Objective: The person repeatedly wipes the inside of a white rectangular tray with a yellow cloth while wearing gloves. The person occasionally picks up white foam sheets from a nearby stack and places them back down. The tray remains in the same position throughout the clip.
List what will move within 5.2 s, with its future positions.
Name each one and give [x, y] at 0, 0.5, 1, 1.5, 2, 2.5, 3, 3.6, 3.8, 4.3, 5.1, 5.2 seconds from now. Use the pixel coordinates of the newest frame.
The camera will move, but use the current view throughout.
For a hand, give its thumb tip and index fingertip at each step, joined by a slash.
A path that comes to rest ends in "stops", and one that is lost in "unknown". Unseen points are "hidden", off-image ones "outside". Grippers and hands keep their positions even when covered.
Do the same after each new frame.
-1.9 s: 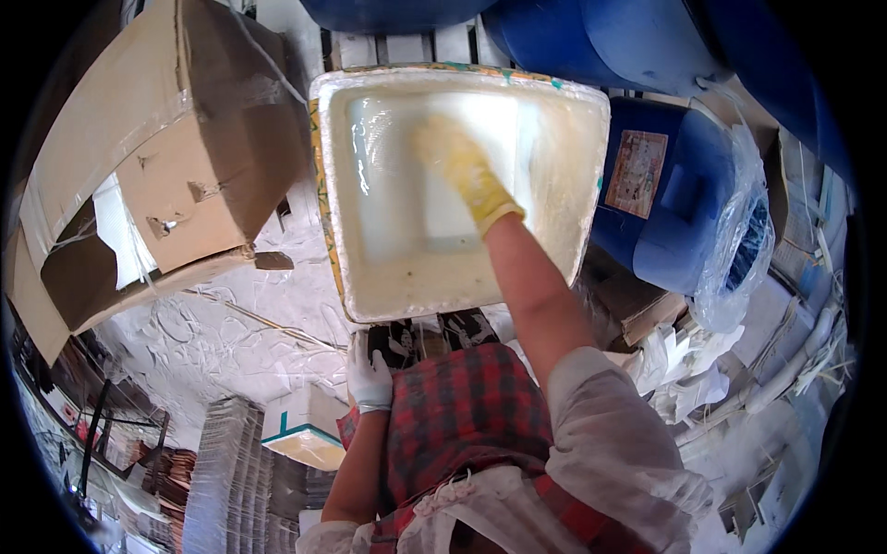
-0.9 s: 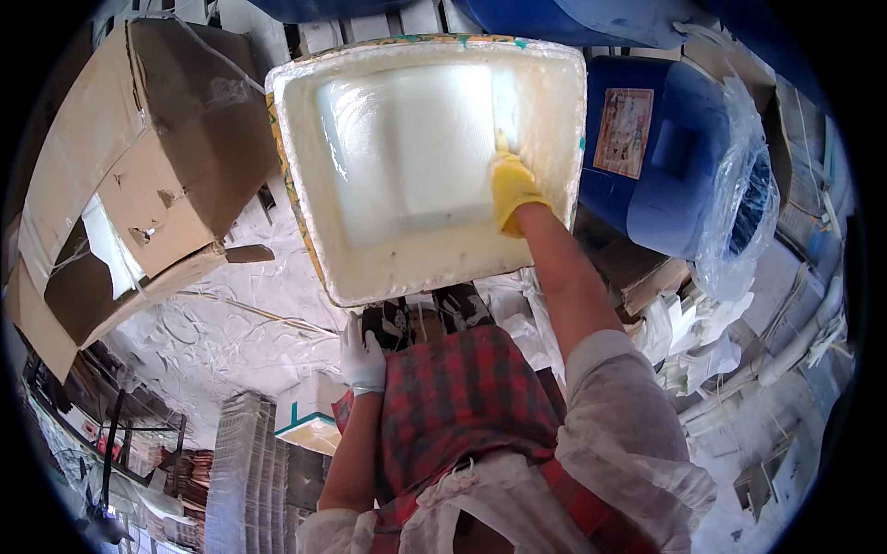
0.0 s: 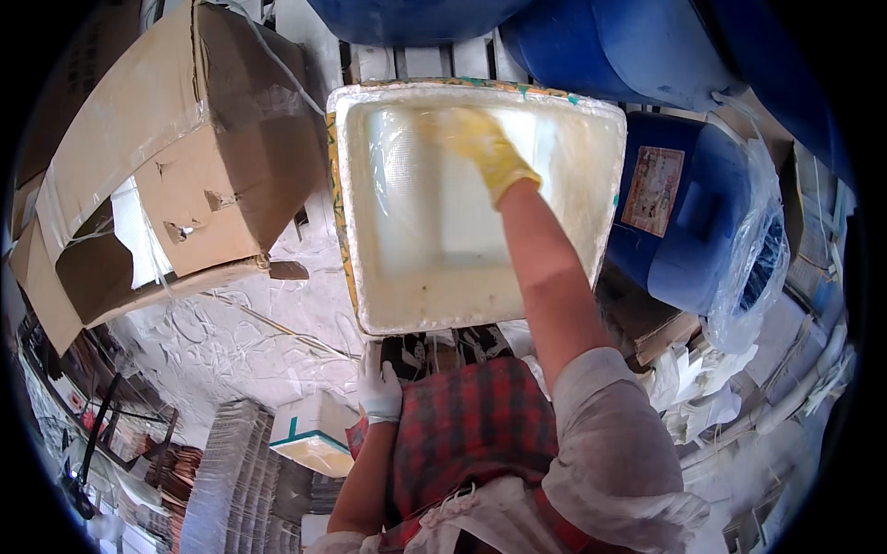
white ribbed square sheet: [452, 186] [452, 186] [452, 186] [449, 183] [458, 184] [464, 180] [467, 193] [477, 228] [471, 203] [477, 180] [450, 187] [450, 187]
right hand: [448, 130]/[440, 115] [522, 135]/[526, 131] [513, 129]/[521, 118] [512, 120]/[524, 112] [515, 153]/[515, 147] [486, 196]/[484, 172] [486, 170]/[486, 160] [569, 210]/[555, 190] [575, 180]/[567, 170] [498, 223]/[496, 217] [404, 200]/[397, 182] [389, 166]/[386, 150]

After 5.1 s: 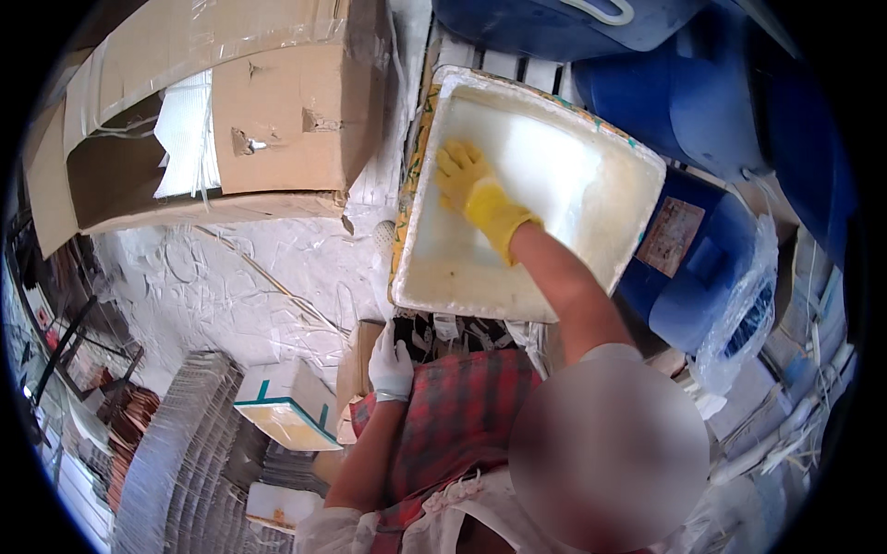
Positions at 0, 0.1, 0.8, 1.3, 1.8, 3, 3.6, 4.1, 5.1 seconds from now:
left hand: [399, 345]/[390, 324] [400, 345]/[390, 325] [382, 346]/[375, 325] [381, 343]/[374, 321] [378, 344]/[372, 320] [385, 334]/[379, 311] [390, 340]/[385, 321] [398, 336]/[391, 314] [394, 309]/[373, 281]
right hand: [447, 188]/[444, 169] [443, 152]/[442, 136] [498, 137]/[498, 123] [508, 152]/[517, 133] [574, 152]/[575, 152] [541, 280]/[539, 277] [477, 260]/[477, 248] [518, 158]/[498, 156] [513, 208]/[497, 200]

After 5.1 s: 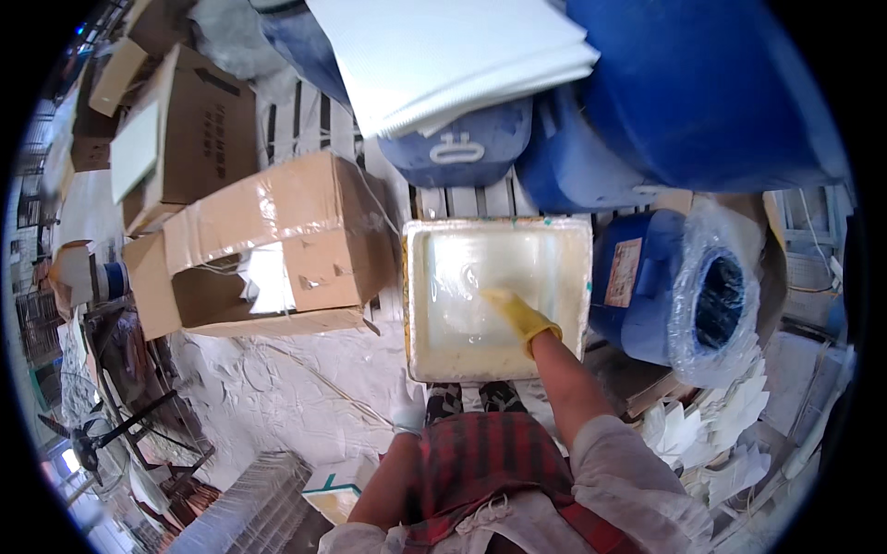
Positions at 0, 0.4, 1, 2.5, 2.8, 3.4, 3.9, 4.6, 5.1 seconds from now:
white ribbed square sheet: [443, 42] [443, 42] [444, 21] [422, 10] [407, 51] [418, 61] [464, 344] [495, 298] [492, 291]
left hand: [418, 389]/[401, 371] [376, 177]/[343, 140] [393, 109]/[380, 54] [346, 48]/[354, 38] [316, 143]/[324, 121] [305, 183]/[303, 125] [404, 407]/[399, 378] [455, 326]/[450, 328] [455, 324]/[452, 327]
right hand: [490, 300]/[481, 298] [516, 295]/[506, 292] [513, 314]/[502, 303] [522, 318]/[511, 307] [522, 317]/[513, 307] [529, 292]/[524, 286] [522, 330]/[518, 301] [540, 279]/[540, 284] [536, 274]/[533, 280]

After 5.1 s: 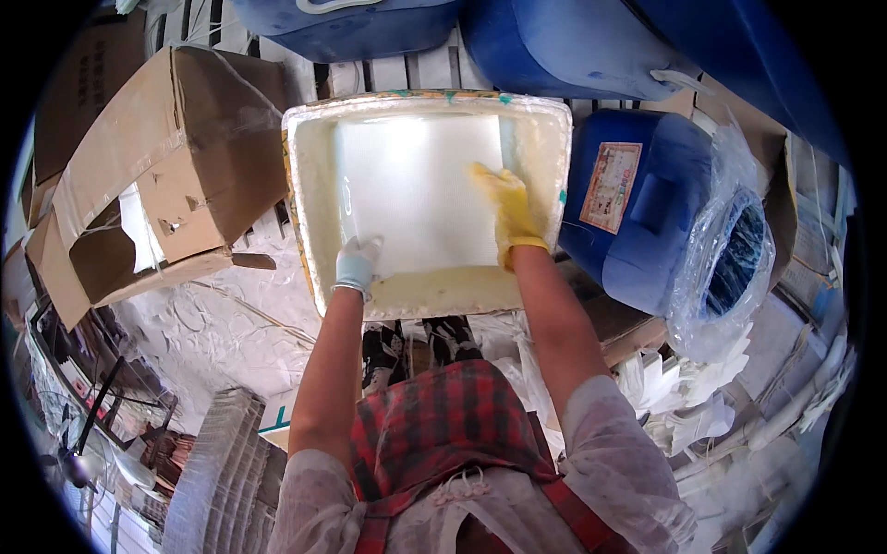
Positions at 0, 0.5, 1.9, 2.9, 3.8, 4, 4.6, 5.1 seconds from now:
left hand: [379, 237]/[377, 239] [378, 262]/[362, 262] [352, 359]/[334, 341] [344, 357]/[330, 337] [339, 354]/[325, 337] [337, 356]/[324, 337] [344, 358]/[331, 339] [343, 347]/[330, 326]
right hand: [484, 172]/[481, 178] [474, 167]/[478, 171] [356, 231]/[353, 224] [411, 178]/[422, 155] [371, 243]/[365, 232] [371, 235]/[370, 226] [382, 170]/[373, 152] [448, 160]/[463, 136]

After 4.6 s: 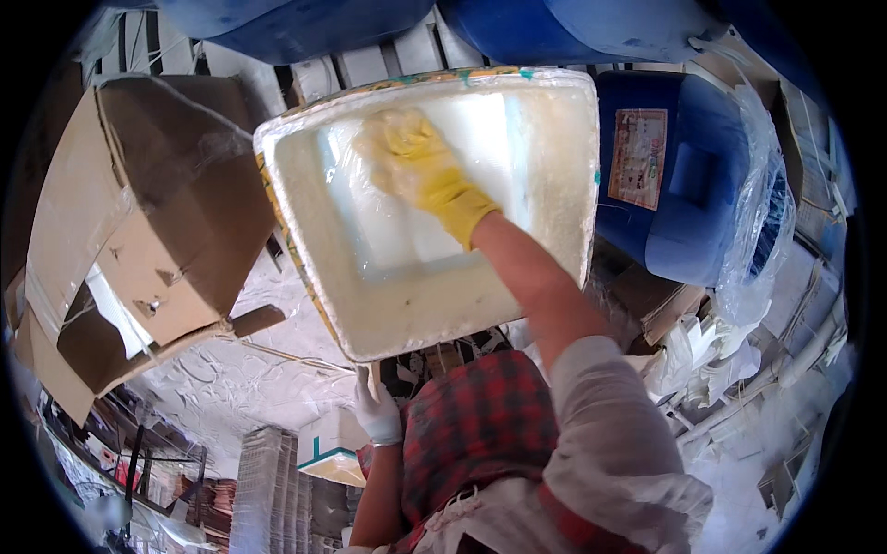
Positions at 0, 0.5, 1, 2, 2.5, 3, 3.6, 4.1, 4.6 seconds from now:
right hand: [382, 172]/[368, 153] [453, 148]/[467, 118] [502, 160]/[507, 155] [458, 194]/[448, 200] [455, 260]/[465, 250] [496, 202]/[498, 195] [373, 131]/[397, 105] [389, 165]/[374, 143] [413, 226]/[407, 220]

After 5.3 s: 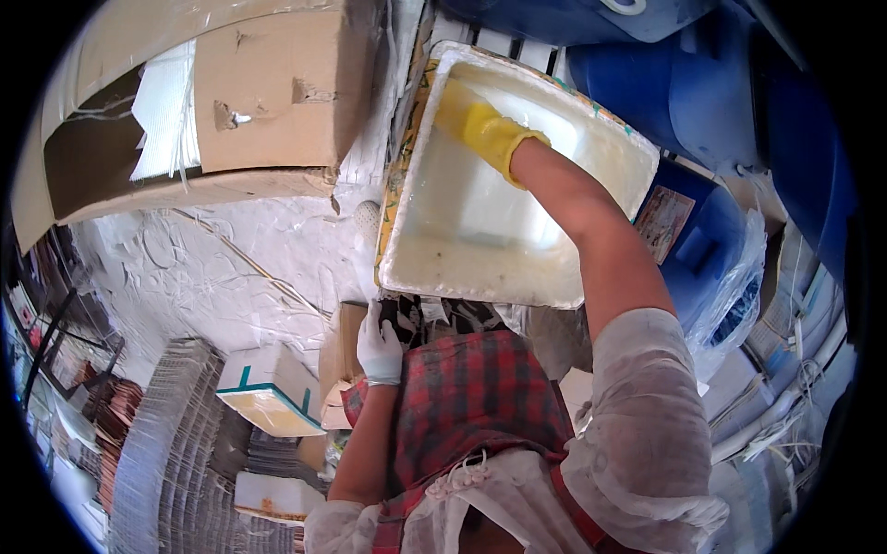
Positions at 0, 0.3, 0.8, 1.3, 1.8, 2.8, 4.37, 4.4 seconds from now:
white ribbed square sheet: [499, 173] [496, 174] [495, 185] [531, 197] [504, 173] [508, 164] stops
right hand: [442, 113]/[437, 104] [436, 113]/[428, 109] [499, 141]/[498, 139] [618, 190]/[609, 176] [529, 222]/[524, 208] [500, 205]/[499, 180] [459, 123]/[460, 102] [451, 131]/[451, 107]

